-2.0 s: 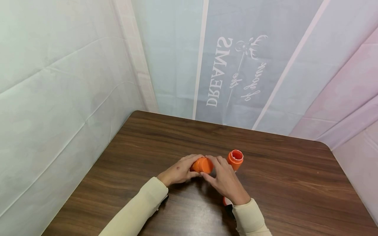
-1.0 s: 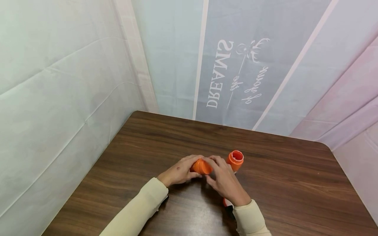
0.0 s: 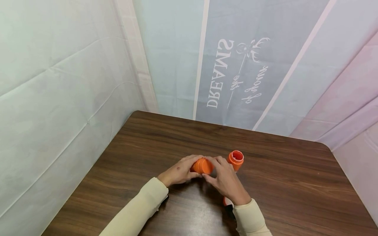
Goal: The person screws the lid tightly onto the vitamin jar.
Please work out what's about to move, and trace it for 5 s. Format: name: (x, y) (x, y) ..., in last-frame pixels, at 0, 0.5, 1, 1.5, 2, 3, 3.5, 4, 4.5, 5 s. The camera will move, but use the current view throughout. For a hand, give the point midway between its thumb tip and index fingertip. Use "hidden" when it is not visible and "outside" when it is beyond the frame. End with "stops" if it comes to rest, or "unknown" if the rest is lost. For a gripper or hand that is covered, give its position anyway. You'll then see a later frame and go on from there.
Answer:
orange vitamin jar: (195, 167) (195, 168) (194, 169) (195, 167) (195, 166) (193, 163) (190, 161) (185, 158) (181, 154) (178, 152)
orange screw lid: (206, 166) (204, 168) (204, 169) (205, 167) (205, 166) (199, 157) (194, 153) (186, 149) (181, 145) (177, 142)
left hand: (207, 169) (206, 171) (207, 172) (208, 170) (208, 168) (200, 164) (196, 161) (189, 157) (184, 153) (181, 150)
right hand: (206, 168) (205, 172) (204, 174) (206, 171) (206, 168) (206, 169) (201, 167) (194, 164) (189, 159) unknown

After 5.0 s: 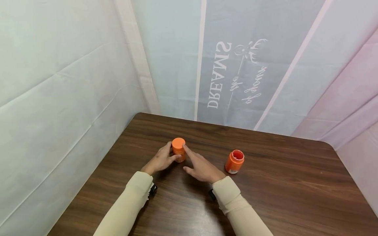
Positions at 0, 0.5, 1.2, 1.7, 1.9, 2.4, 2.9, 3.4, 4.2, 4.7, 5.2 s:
left hand: (181, 150) (178, 155) (190, 171) (207, 169) (212, 167) (219, 167) (229, 162) (236, 162) (240, 162) (239, 161) (236, 162)

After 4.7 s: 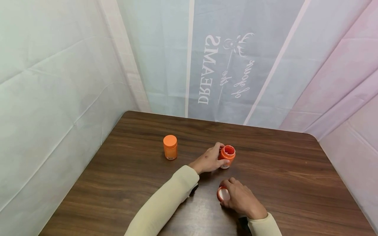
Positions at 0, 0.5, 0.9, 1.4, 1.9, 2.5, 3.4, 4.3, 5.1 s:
orange vitamin jar with white foil remnants on rim: (227, 157) (224, 158) (221, 161) (217, 162) stops
orange screw lid with white liner: (223, 194) (222, 189) (222, 186) (223, 183) (224, 180) (224, 175) (230, 164) (232, 162) (225, 159)
left hand: (231, 155) (228, 156) (226, 159) (222, 160) (219, 162) (217, 161) (219, 162) (223, 165) (223, 165)
right hand: (225, 199) (225, 194) (225, 191) (225, 188) (224, 182) (225, 176) (233, 166) (234, 165) (228, 164)

